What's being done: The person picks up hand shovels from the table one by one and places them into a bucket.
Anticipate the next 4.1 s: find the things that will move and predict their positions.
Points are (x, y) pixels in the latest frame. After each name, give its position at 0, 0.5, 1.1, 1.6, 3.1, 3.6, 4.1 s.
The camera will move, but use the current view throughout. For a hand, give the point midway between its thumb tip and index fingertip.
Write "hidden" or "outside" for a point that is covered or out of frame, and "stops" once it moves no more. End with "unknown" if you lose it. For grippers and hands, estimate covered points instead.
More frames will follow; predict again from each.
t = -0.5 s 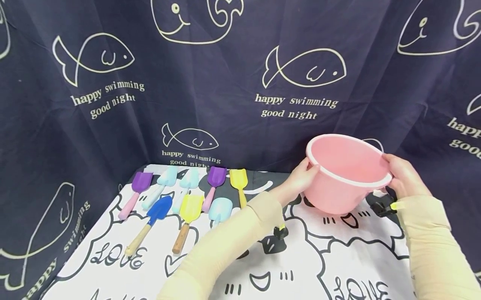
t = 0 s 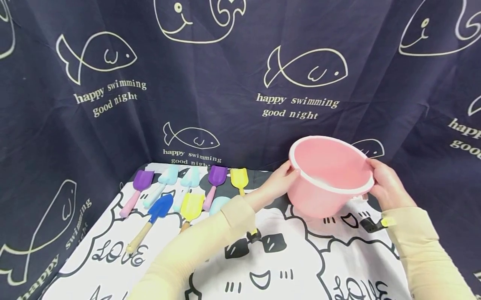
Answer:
pink plastic bucket: (329, 177) (306, 178) (292, 185) stops
light blue plastic shovel: (218, 207) (218, 207) (218, 207) (218, 207) (217, 218) (218, 218) (215, 213)
left hand: (305, 166) (282, 170) (267, 170) (265, 174) (222, 236) (216, 230) (213, 215)

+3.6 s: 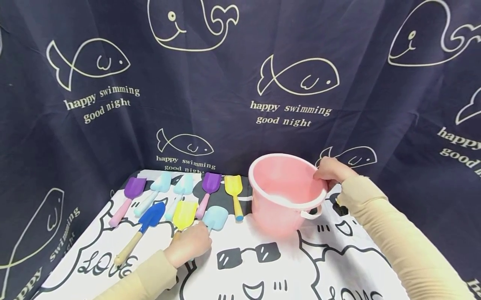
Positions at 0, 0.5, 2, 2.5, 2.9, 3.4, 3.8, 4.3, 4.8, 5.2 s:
light blue plastic shovel: (209, 227) (206, 222) (253, 163) (267, 170) (273, 184) (275, 193) (277, 198) stops
left hand: (209, 238) (206, 223) (248, 163) (265, 167) (272, 174) (273, 186) (274, 190) (274, 194) (277, 184) (275, 173)

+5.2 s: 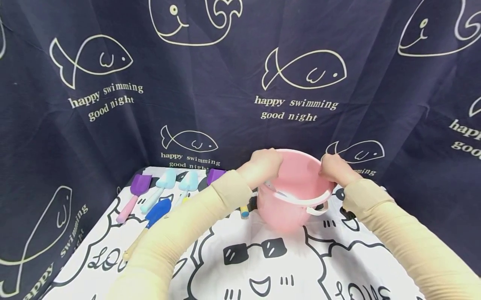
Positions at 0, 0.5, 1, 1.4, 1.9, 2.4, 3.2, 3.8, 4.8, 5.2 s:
yellow shovel with wooden handle: (185, 210) (185, 210) (185, 210) (185, 210) (185, 210) (185, 210) (192, 221) (190, 219) (189, 202) (192, 189)
left hand: (281, 170) (272, 169) (258, 180) (237, 195) (213, 213) (196, 232) (188, 240) (184, 231) (179, 210) (185, 197)

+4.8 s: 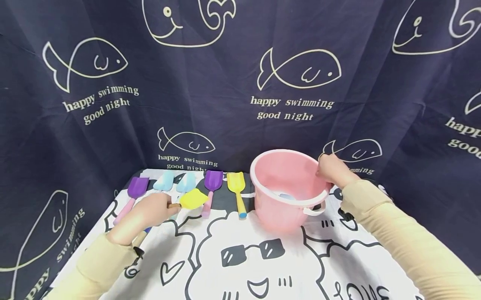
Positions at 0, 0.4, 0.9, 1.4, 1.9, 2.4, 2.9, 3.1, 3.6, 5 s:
yellow shovel with wooden handle: (180, 205) (186, 191) (202, 169) (228, 160) (251, 160) (267, 159) (272, 168) (274, 172) (277, 179) (279, 192)
left hand: (176, 212) (181, 198) (196, 174) (223, 162) (249, 164) (266, 163) (272, 169) (274, 171) (276, 175) (277, 191)

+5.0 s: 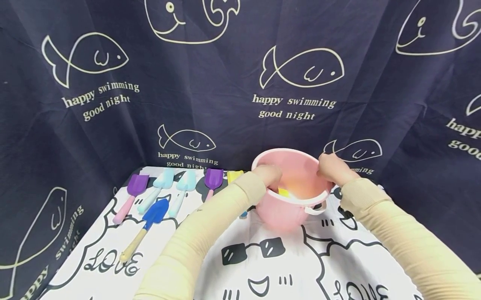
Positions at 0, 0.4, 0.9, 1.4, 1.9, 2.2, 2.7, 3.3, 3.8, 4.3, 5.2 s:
dark blue shovel with wooden handle: (146, 227) (146, 227) (146, 227) (146, 227) (146, 227) (146, 227) (146, 227) (146, 227) (146, 227) (153, 227) (159, 225)
left hand: (278, 190) (278, 190) (282, 186) (284, 182) (274, 176) (263, 177) (238, 195) (195, 212) (160, 224) (143, 241) (143, 243)

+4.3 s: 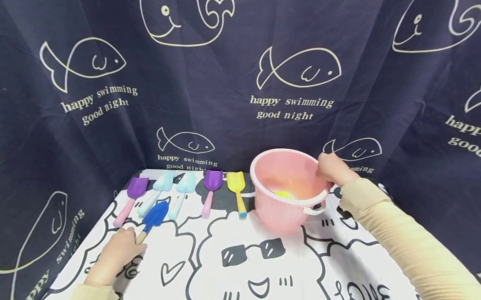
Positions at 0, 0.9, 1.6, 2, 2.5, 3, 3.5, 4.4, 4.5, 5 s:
dark blue shovel with wooden handle: (146, 230) (151, 228) (151, 223) (153, 219) (160, 215) (177, 197) (213, 166) (244, 159) (246, 158) (260, 163)
left hand: (142, 244) (143, 246) (141, 236) (145, 229) (157, 211) (173, 192) (192, 172) (232, 160) (237, 160) (257, 163)

